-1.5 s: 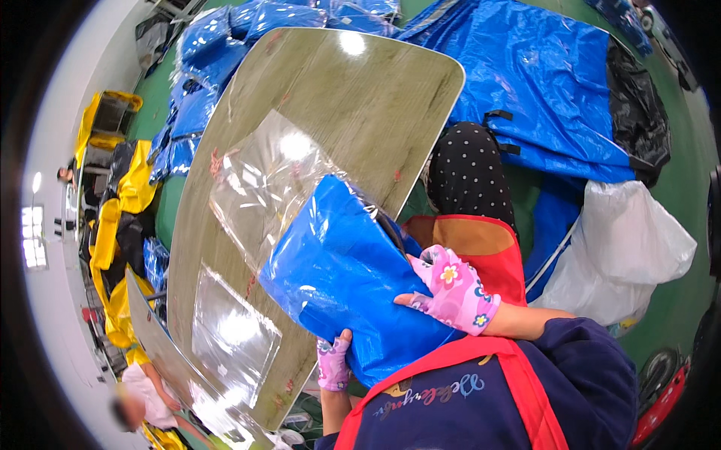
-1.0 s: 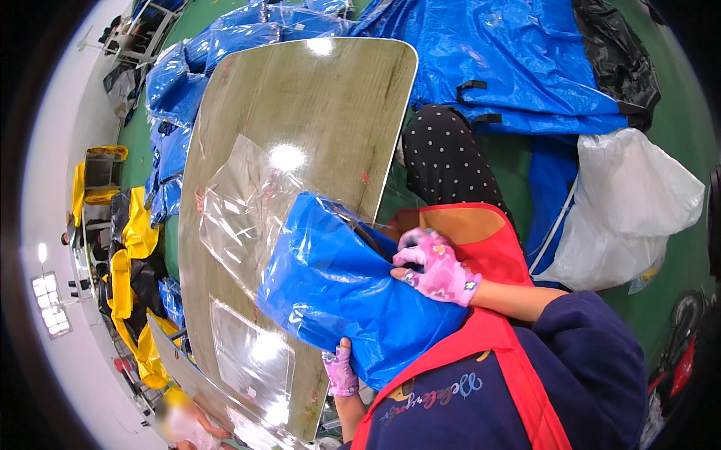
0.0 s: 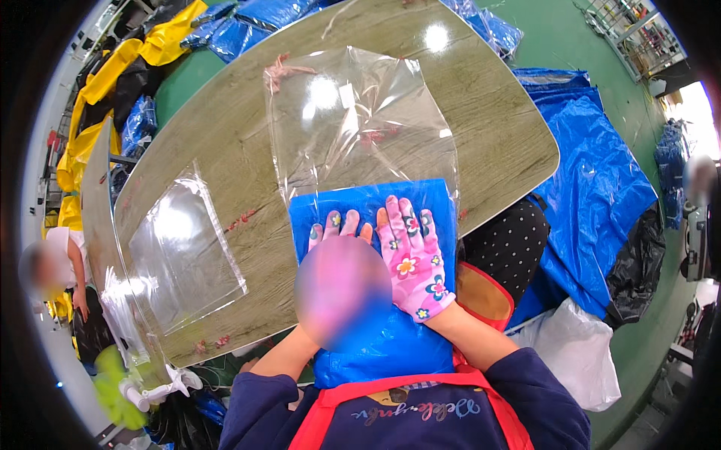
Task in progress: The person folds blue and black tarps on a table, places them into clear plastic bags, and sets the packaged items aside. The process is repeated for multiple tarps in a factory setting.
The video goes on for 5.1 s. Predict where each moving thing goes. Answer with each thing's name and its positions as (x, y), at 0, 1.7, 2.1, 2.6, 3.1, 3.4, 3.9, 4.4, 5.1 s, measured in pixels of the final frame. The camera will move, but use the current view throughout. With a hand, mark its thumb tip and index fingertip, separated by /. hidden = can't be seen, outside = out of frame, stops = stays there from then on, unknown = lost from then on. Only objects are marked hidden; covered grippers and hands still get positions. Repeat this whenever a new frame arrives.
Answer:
folded blue and black tarp: (377, 276) (370, 280) (371, 290) (368, 267) (366, 283) (375, 240) (390, 260) (417, 67) (496, 257)
clear plastic bag: (360, 152) (370, 230) (363, 265) (367, 236) (362, 267) (357, 221) (368, 263) (388, 57) (513, 227)
left hand: (378, 263)/(364, 226) (288, 229)/(284, 209) (319, 315)/(306, 287) (340, 344)/(308, 304) (338, 354)/(324, 320) (372, 334)/(354, 303) (473, 300)/(474, 204) (452, 279)/(452, 247) (308, 357)/(279, 111)
right hand: (374, 257)/(383, 211) (449, 199)/(445, 194) (424, 306)/(427, 279) (425, 330)/(429, 300) (434, 357)/(428, 317) (456, 319)/(457, 279) (465, 268)/(495, 234) (565, 174)/(558, 149) (633, 171)/(617, 144)

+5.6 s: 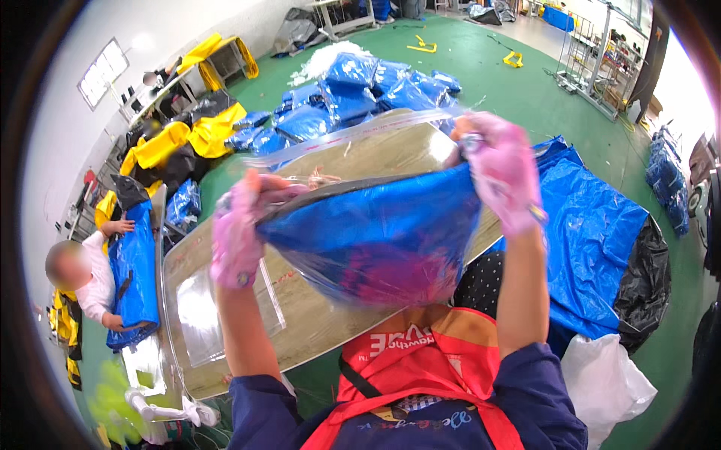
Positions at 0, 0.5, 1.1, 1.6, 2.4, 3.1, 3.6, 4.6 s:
folded blue and black tarp: (374, 234) (394, 289) (385, 271) (378, 263) (396, 279) (402, 283) (392, 276) hidden
clear plastic bag: (372, 223) (393, 279) (384, 262) (376, 256) (395, 277) (402, 281) (392, 276) hidden
blue and black tarp with straps: (591, 242) (591, 242) (591, 242) (591, 242) (591, 242) (591, 242) (591, 242) (551, 178)
thin adhesive backing strip: hidden hidden hidden (510, 85) (416, 193) (416, 193) (416, 193) hidden
left hand: (253, 168)/(286, 184) (341, 217)/(350, 222) (334, 208)/(343, 205) (298, 210)/(313, 209) (309, 262)/(313, 262) (405, 238)/(382, 237) (342, 224)/(338, 213) (372, 159)/(412, 172)
right hand: (465, 132)/(457, 137) (368, 237)/(375, 212) (336, 206)/(340, 202) (448, 112)/(450, 115) (456, 229)/(446, 216) (471, 234)/(460, 229) (462, 220)/(463, 203) (480, 283)/(466, 237)

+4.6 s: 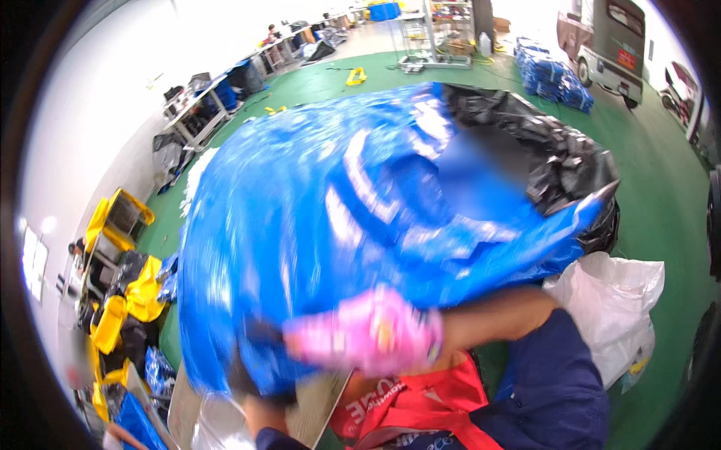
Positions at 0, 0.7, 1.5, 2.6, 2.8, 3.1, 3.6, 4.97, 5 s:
blue and black tarp with straps: (377, 214) (287, 333) (245, 347) (278, 365) (275, 363) (290, 358) (299, 341) (286, 395) (287, 395)
left hand: (241, 287)/(280, 275) (202, 415)/(200, 413) (297, 372)/(272, 351) (278, 341)/(263, 326) (284, 373)/(267, 359) (315, 402)/(294, 383) (317, 390)/(298, 365) outside outside
right hand: (348, 357)/(304, 335) (305, 414)/(306, 409) (299, 213)/(309, 195) (378, 290)/(355, 295) (359, 327)/(339, 325) (380, 350)/(372, 342) (355, 259)/(350, 224) (338, 273)/(346, 258) (337, 272)/(345, 258)

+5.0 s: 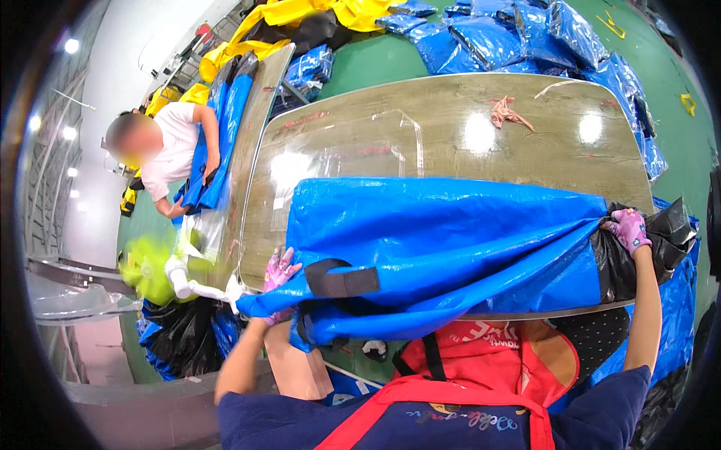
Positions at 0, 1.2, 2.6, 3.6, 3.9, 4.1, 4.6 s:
blue and black tarp with straps: (462, 250) (474, 245) (529, 242) (446, 225) (440, 226) (438, 226) (508, 226)
left hand: (301, 282)/(298, 261) (274, 222)/(280, 223) (587, 265)/(597, 230) (313, 213)/(290, 206) (313, 215)/(299, 205) (280, 214)/(289, 208) (586, 211)/(574, 182)
right hand: (603, 225)/(616, 226) (615, 231)/(626, 242) (675, 270)/(669, 271) (478, 268)/(472, 225) (443, 281)/(454, 237) (420, 235)/(433, 206) (454, 241)/(438, 230)

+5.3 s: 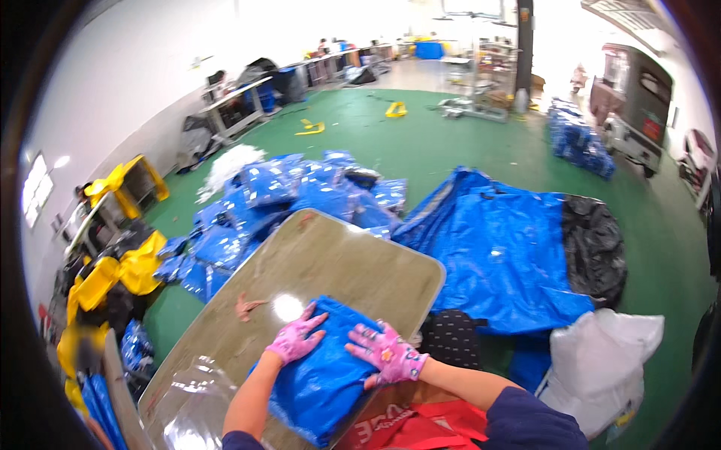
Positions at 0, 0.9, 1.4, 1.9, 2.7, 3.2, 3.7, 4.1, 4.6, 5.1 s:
blue and black tarp with straps: (321, 369) (349, 325) (354, 319) (388, 352) (379, 387) (334, 426) (323, 441) (328, 431) (330, 429) (353, 418)
clear plastic bag: (197, 411) (197, 411) (189, 426) (240, 394) (240, 402) (221, 405) (224, 391) (239, 370) (248, 363) (309, 363)
left hand: (322, 338)/(324, 317) (245, 317)/(242, 314) (232, 387)/(223, 377) (304, 404)/(284, 382) (292, 404)/(280, 386) (266, 403)/(265, 386) (291, 429)/(271, 406) (293, 428)/(269, 407) (291, 429)/(274, 413) outside
right hand: (364, 379)/(349, 346) (393, 343)/(393, 341) (402, 334)/(399, 327) (444, 349)/(432, 339) (430, 373)/(421, 367) (386, 419)/(384, 412) (281, 367)/(286, 362) (307, 366)/(316, 366) (312, 367)/(317, 358) (386, 408)/(391, 402)

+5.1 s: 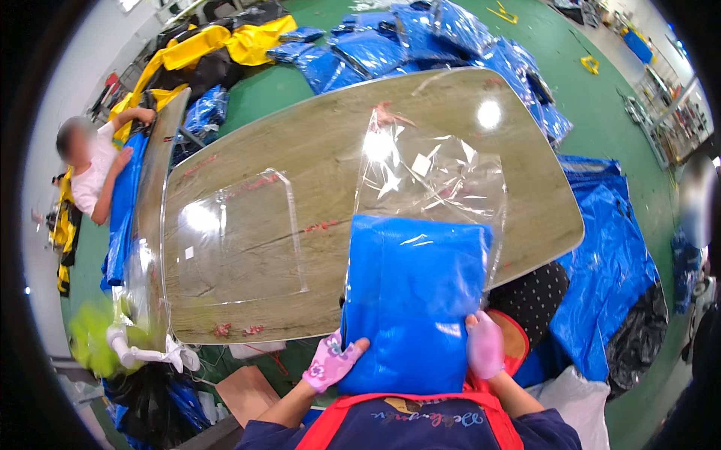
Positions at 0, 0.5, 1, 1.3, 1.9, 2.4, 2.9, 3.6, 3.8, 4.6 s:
blue and black tarp with straps: (415, 304) (404, 310) (406, 305) (404, 316) (398, 307) (442, 241) (446, 216) (533, 247) (478, 218) (424, 285)
clear plastic bag: (426, 219) (417, 232) (405, 255) (409, 275) (396, 288) (426, 222) (437, 209) (511, 236) (496, 226) (423, 265)
left hand: (366, 346)/(357, 330) (356, 293)/(346, 277) (334, 301)/(327, 276) (368, 305)/(359, 278) (354, 335)/(347, 314) (417, 326)/(407, 299) (551, 336)/(576, 298) (456, 260)/(454, 195) (407, 251)/(368, 175) (348, 167)/(368, 182)
right hand: (457, 319)/(458, 314) (452, 289)/(449, 269) (475, 305)/(472, 293) (452, 303)/(447, 285) (450, 346)/(453, 314) (501, 296)/(517, 264) (522, 273)/(532, 255) (538, 300)/(595, 266) (627, 247)/(637, 209) (502, 173)/(498, 175)

